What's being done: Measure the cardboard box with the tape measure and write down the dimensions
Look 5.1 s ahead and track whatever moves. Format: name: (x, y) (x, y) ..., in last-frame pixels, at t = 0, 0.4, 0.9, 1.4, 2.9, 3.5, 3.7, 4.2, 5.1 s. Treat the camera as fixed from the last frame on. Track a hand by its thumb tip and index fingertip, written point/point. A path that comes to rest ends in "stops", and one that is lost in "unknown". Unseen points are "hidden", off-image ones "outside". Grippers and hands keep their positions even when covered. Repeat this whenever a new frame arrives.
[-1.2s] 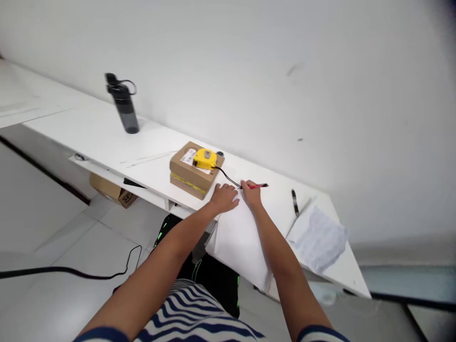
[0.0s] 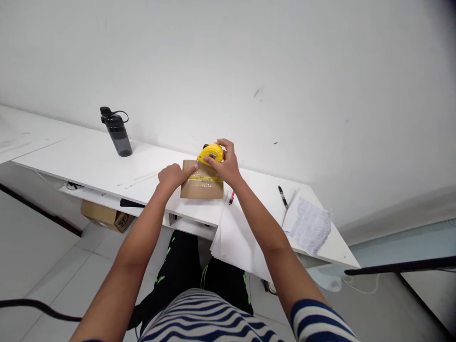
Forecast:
small cardboard box with yellow tape: (202, 181) (201, 180) (205, 178) (204, 175) (203, 181) (202, 183) (200, 181) (175, 181) (178, 186)
yellow tape measure: (211, 155) (195, 162) (206, 163) (228, 160) (220, 178) (202, 161) (201, 150) (195, 161) (189, 163)
left hand: (196, 167)/(181, 177) (183, 159)/(186, 164) (189, 173)/(188, 163) (189, 171)/(189, 161) (196, 170)/(194, 159) (196, 170)/(188, 157) (189, 170)/(180, 157) (145, 172)/(150, 165) (167, 174)/(166, 164)
right hand: (206, 158)/(215, 141) (193, 165)/(192, 152) (201, 165)/(197, 155) (227, 164)/(224, 153) (215, 180)/(214, 169) (199, 162)/(201, 151) (198, 150)/(203, 137) (190, 157)/(200, 140) (186, 169)/(179, 152)

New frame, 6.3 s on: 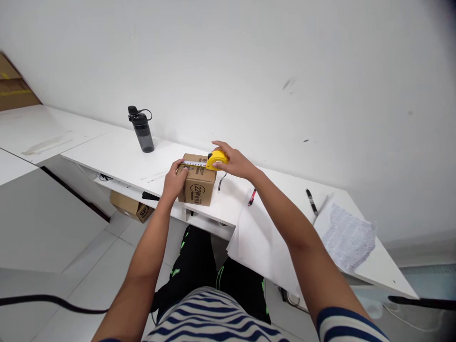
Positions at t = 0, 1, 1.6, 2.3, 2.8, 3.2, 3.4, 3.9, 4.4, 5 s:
yellow tape measure: (217, 160) (233, 165) (228, 163) (280, 162) (254, 204) (252, 203) (252, 203) (254, 208) stops
red pen: (252, 197) (252, 197) (252, 197) (252, 197) (252, 197) (262, 173) (279, 181) (273, 186) (268, 186) (268, 186)
left hand: (185, 169)/(184, 160) (184, 168)/(184, 160) (184, 167)/(185, 159) (240, 189)/(230, 168) (261, 200)/(254, 201) (256, 196)/(254, 198) (256, 197)/(255, 197) (259, 202)/(260, 199) (259, 200)/(260, 201) unknown
right hand: (216, 165)/(211, 143) (236, 170)/(228, 158) (230, 168)/(222, 156) (284, 166)/(293, 143) (267, 184)/(261, 173) (271, 178)/(267, 173) (273, 172)/(268, 176) (264, 177)/(259, 186) (256, 181)/(258, 189) (257, 181)/(259, 190)

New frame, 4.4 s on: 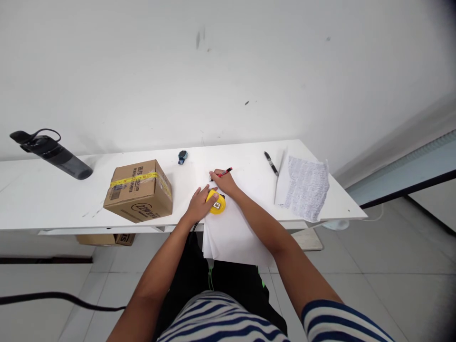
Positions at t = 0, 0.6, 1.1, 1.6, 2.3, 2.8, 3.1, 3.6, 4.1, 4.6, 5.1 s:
small cardboard box with yellow tape: (139, 191) (139, 191) (139, 191) (139, 191) (139, 191) (139, 191) (139, 191) (145, 201) (146, 199) (156, 203) (158, 201)
yellow tape measure: (217, 201) (216, 202) (216, 202) (216, 202) (214, 205) (152, 216) (98, 180) (127, 185) (149, 173) (118, 169) (139, 189)
red pen: (223, 173) (223, 174) (224, 172) (224, 173) (218, 178) (192, 200) (151, 237) stops
right hand: (211, 172)/(216, 180) (212, 172)/(217, 180) (213, 172)/(219, 180) (213, 172)/(219, 180) (213, 173)/(212, 173) (163, 233)/(156, 202) (95, 192)/(99, 167) (128, 193)/(119, 178) (146, 180)/(143, 160) (107, 172)/(114, 154) (135, 194)/(134, 181)

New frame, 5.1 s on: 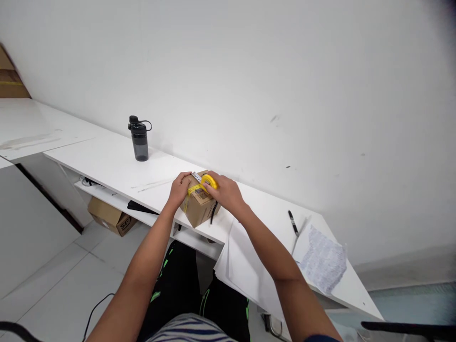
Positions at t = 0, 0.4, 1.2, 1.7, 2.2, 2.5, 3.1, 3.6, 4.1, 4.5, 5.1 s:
small cardboard box with yellow tape: (199, 200) (199, 199) (187, 200) (188, 206) (188, 203) (188, 200) (189, 201) (191, 193) (193, 184) stops
yellow tape measure: (208, 182) (221, 196) (196, 175) (176, 181) (192, 185) (227, 190) (207, 186) (199, 184) (236, 213) (238, 233) (237, 233)
red pen: (243, 211) (243, 211) (243, 211) (243, 211) (243, 211) (243, 211) (243, 211) (243, 211) (243, 211) (243, 207) (270, 191)
left hand: (189, 179)/(192, 175) (188, 179)/(191, 176) (163, 192)/(162, 186) (175, 194)/(167, 181) (175, 193)/(171, 179) (173, 191)/(171, 179) (173, 191)/(170, 179) (180, 179)/(168, 168) (239, 203)/(232, 207) (252, 226)/(247, 216) (252, 225)/(238, 210)
right hand: (206, 185)/(206, 176) (218, 197)/(219, 185) (202, 168)/(197, 170) (175, 186)/(173, 170) (194, 190)/(186, 176) (230, 198)/(222, 183) (207, 193)/(202, 176) (197, 193)/(199, 173) (255, 210)/(241, 204) (245, 200)/(244, 193) (259, 202)/(262, 195)

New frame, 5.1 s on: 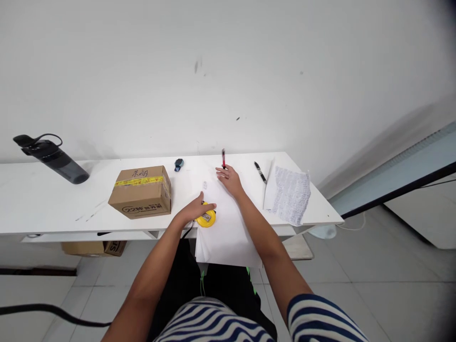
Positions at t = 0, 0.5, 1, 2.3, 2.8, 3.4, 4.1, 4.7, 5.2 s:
small cardboard box with yellow tape: (141, 192) (141, 192) (141, 192) (141, 192) (141, 192) (141, 192) (147, 205) (148, 202) (161, 205)
yellow tape measure: (207, 217) (207, 216) (206, 216) (206, 216) (206, 216) (197, 222) (115, 186) (162, 185) (146, 188)
red pen: (224, 160) (218, 184) (217, 183) (220, 184) (220, 183) (199, 190) (186, 204) (159, 232) (159, 232)
left hand: (215, 204)/(202, 192) (215, 205)/(204, 193) (214, 205)/(206, 193) (214, 205)/(205, 193) (213, 206)/(207, 194) (198, 212)/(190, 191) (118, 203)/(99, 196) (118, 202)/(117, 192) (131, 202)/(126, 193)
right hand: (216, 177)/(218, 167) (207, 180)/(211, 188) (206, 182)/(212, 189) (208, 182)/(215, 189) (209, 182)/(218, 188) (202, 183)/(198, 177) (115, 191)/(115, 171) (163, 194)/(164, 175) (147, 193)/(147, 176)

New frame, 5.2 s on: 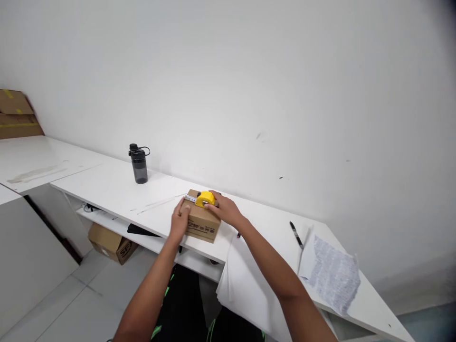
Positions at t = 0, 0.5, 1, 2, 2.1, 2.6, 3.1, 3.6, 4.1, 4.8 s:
small cardboard box with yellow tape: (202, 219) (212, 217) (211, 215) (199, 215) (194, 217) (190, 221) (193, 219) (192, 224) (198, 202) (198, 202)
yellow tape measure: (205, 199) (213, 185) (222, 202) (207, 184) (201, 190) (183, 194) (220, 212) (190, 197) (214, 205) (229, 225)
red pen: (239, 235) (239, 235) (239, 235) (239, 235) (239, 235) (239, 235) (239, 235) (239, 235) (239, 235) (247, 221)
left hand: (188, 205)/(184, 197) (201, 196)/(195, 186) (205, 197)/(206, 190) (179, 211)/(175, 202) (174, 214)/(169, 205) (182, 207)/(175, 194) (182, 208)/(181, 197) (181, 206)/(179, 196) unknown
right hand: (206, 203)/(207, 191) (211, 186)/(216, 183) (222, 207)/(222, 194) (208, 185)/(209, 174) (203, 192)/(201, 183) (185, 197)/(185, 184) (222, 219)/(222, 202) (192, 202)/(195, 185) (217, 215)/(226, 195) (247, 221)/(242, 219)

